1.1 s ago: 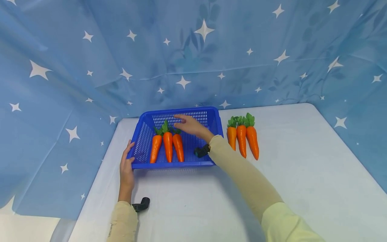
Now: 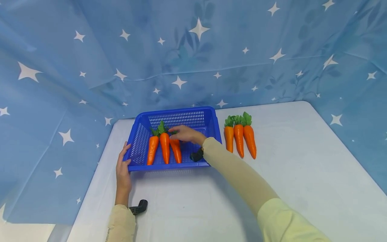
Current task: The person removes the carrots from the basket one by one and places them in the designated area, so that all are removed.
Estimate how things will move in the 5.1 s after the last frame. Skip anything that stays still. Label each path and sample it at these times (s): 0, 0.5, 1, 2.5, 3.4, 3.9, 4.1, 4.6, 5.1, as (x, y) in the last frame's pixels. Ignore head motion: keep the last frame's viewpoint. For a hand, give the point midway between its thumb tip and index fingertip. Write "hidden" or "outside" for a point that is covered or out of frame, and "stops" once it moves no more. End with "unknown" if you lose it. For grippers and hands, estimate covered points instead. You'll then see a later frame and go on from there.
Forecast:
orange toy carrot with green leaves: (176, 147) (176, 147) (177, 146) (181, 130) (232, 128) (260, 133) (266, 136) (267, 141) (265, 141)
right hand: (171, 136) (173, 137) (176, 138) (184, 116) (234, 111) (261, 115) (265, 119) (265, 126) (262, 125)

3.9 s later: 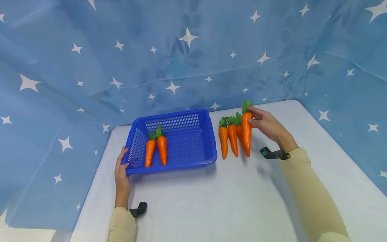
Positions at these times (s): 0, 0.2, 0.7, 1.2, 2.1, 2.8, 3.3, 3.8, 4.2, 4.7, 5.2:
orange toy carrot with green leaves: (247, 130) (253, 133) (255, 137) (254, 137) (251, 135) stops
right hand: (250, 115) (255, 118) (256, 124) (253, 124) (259, 114) (254, 103) (240, 96) (219, 92) (197, 97) (178, 107) (164, 123)

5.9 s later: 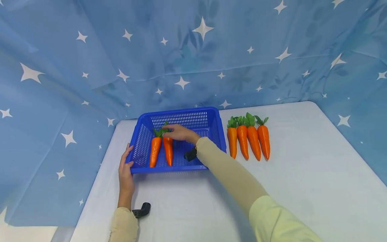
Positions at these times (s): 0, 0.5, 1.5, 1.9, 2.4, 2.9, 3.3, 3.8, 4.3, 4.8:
orange toy carrot with green leaves: (168, 148) (168, 149) (168, 145) (168, 140) (173, 134) (192, 124) (209, 122) (229, 122) (250, 124) (271, 126)
right hand: (164, 132) (165, 137) (164, 133) (165, 129) (170, 121) (189, 109) (206, 107) (228, 107) (249, 107) (270, 109)

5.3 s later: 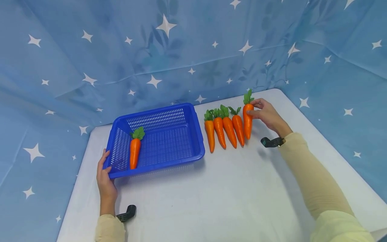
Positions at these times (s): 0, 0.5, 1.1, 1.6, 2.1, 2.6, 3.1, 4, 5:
orange toy carrot with green leaves: (248, 119) (248, 125) (247, 127) stops
right hand: (252, 108) (251, 114) (250, 116) (251, 110) (248, 97) (235, 90) (219, 88) (185, 91) (156, 104)

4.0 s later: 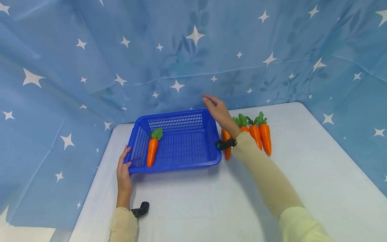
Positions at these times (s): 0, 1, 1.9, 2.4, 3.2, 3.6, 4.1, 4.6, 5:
orange toy carrot with green leaves: (152, 150) (152, 150) (152, 150) (152, 150) (153, 151) (152, 151) (152, 149) (154, 147) (157, 143)
right hand: (206, 97) (178, 107) (163, 121) (155, 130) (151, 138) (151, 140) (152, 140) (152, 139) (153, 133)

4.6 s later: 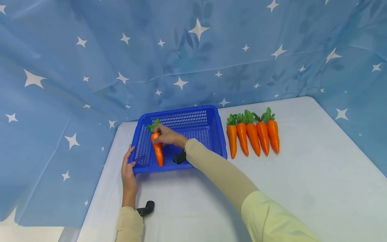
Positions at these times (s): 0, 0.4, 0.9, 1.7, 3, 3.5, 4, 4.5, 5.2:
orange toy carrot with green leaves: (158, 146) (161, 142) (172, 134) (189, 126) (233, 115) (249, 118) (269, 120) (281, 121) (285, 133)
right hand: (156, 138) (157, 132) (168, 121) (186, 112) (233, 100) (250, 103) (270, 105) (282, 105) (288, 120)

